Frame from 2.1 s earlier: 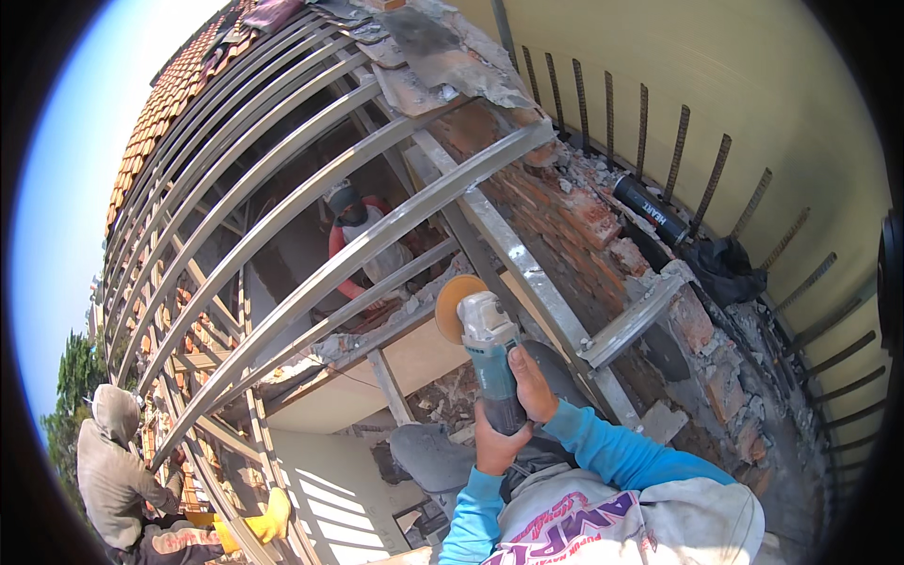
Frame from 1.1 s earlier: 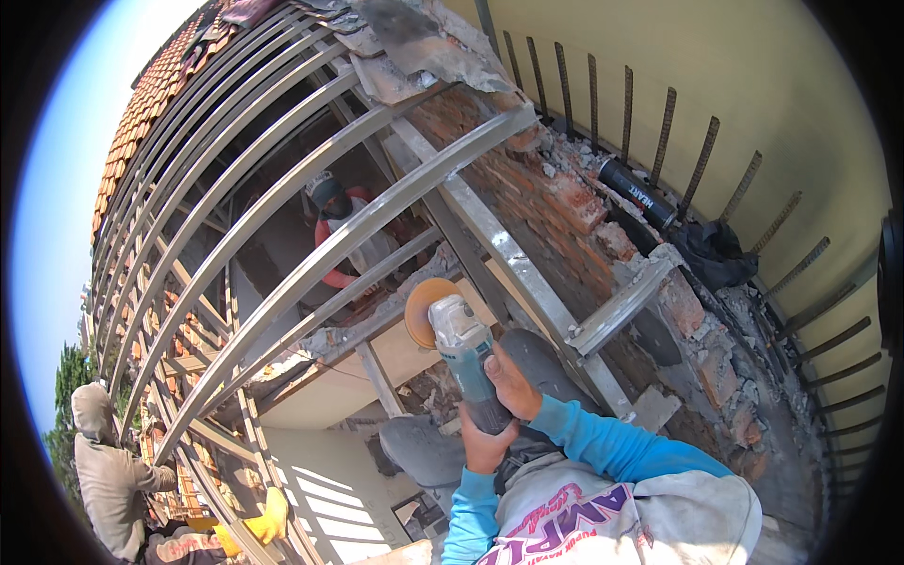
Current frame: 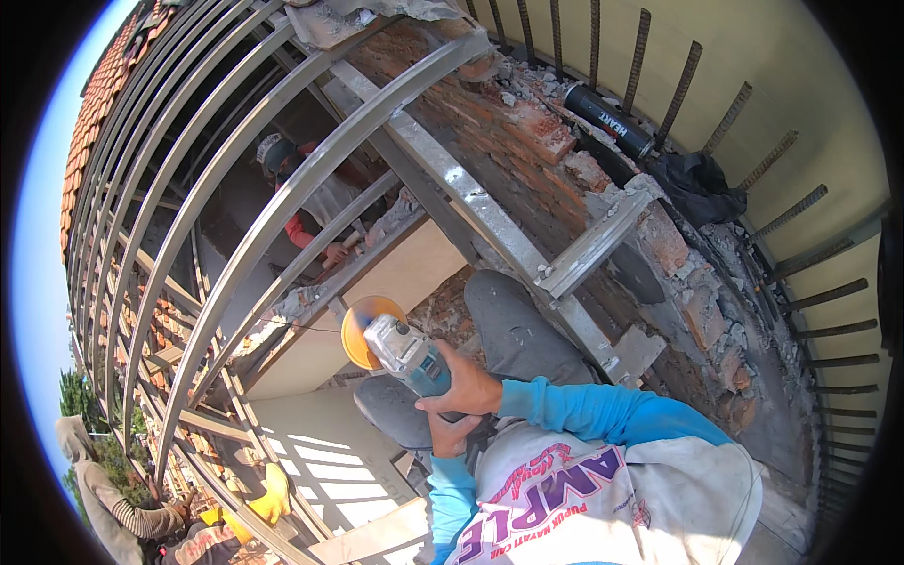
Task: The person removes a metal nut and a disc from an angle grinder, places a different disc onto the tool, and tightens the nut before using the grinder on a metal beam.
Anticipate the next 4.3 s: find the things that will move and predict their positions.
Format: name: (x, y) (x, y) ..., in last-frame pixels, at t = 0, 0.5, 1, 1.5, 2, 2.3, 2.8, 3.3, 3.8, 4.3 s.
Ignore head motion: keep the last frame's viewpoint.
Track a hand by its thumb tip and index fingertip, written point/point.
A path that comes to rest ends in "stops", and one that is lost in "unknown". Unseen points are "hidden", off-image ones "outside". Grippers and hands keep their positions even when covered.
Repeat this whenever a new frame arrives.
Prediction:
teal angle grinder with orange disc: (412, 357) (377, 409) (341, 488) (356, 485) (358, 468) (370, 457) (398, 431) (377, 443) (393, 439) (399, 429)
left hand: (477, 414)/(452, 380) (450, 447)/(422, 409) (405, 492)/(372, 469) (413, 491)/(385, 468) (418, 483)/(392, 456) (432, 474)/(412, 449) (459, 462)/(439, 440) (442, 467)/(427, 447) (456, 462)/(441, 447) (461, 459)/(450, 443)
right hand: (422, 405)/(426, 350) (468, 320)/(472, 279) (510, 251)/(534, 231) (509, 259)/(532, 237) (512, 257)/(534, 237) (512, 253)/(533, 227) (517, 248)/(532, 216) (510, 254)/(529, 231) (516, 257)/(535, 234) (513, 250)/(534, 226)

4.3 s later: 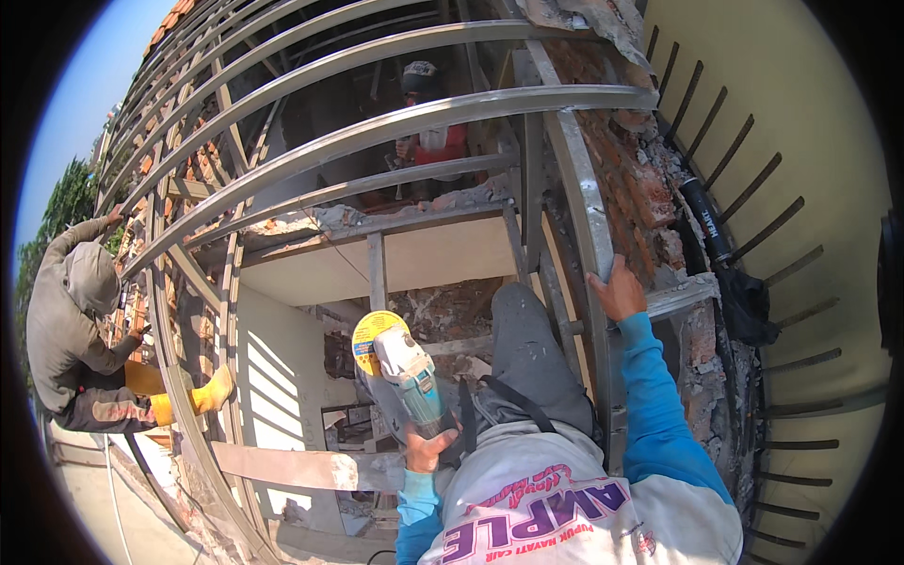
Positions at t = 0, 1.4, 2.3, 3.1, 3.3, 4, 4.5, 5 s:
teal angle grinder with orange disc: (408, 376) (260, 353) (315, 272) (444, 235) (426, 243) (375, 214) (400, 190) (503, 100)
left hand: (455, 432)/(447, 413) (305, 390)/(293, 353) (349, 328)/(344, 289) (412, 275)/(429, 273) (393, 287)/(412, 285) (341, 261)/(361, 264) (370, 227)/(395, 237) (476, 126)/(487, 148)
right hand: (591, 275)/(615, 266) (599, 270)/(627, 250) (590, 255)/(615, 252) (584, 281)/(605, 279) (592, 207)/(614, 199) (521, 84)/(543, 95) (548, 103)/(558, 111) (528, 88)/(500, 108)

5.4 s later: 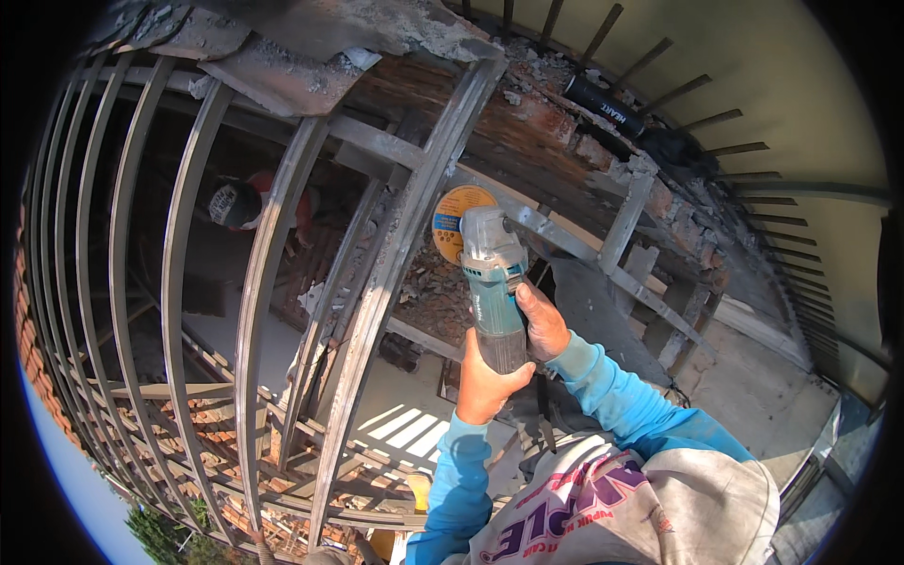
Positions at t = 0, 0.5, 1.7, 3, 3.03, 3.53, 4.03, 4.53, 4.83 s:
teal angle grinder with orange disc: (492, 282) (446, 258) (377, 202) stops
left hand: (531, 366)/(497, 327) (507, 340)/(468, 308) (394, 282)/(353, 251) stops
right hand: (523, 286)/(487, 277) (470, 257)/(446, 259) (348, 232)/(380, 218) (349, 225)/(384, 213) (349, 224)/(384, 214) (350, 220)/(380, 210) (349, 221)/(381, 213) stops

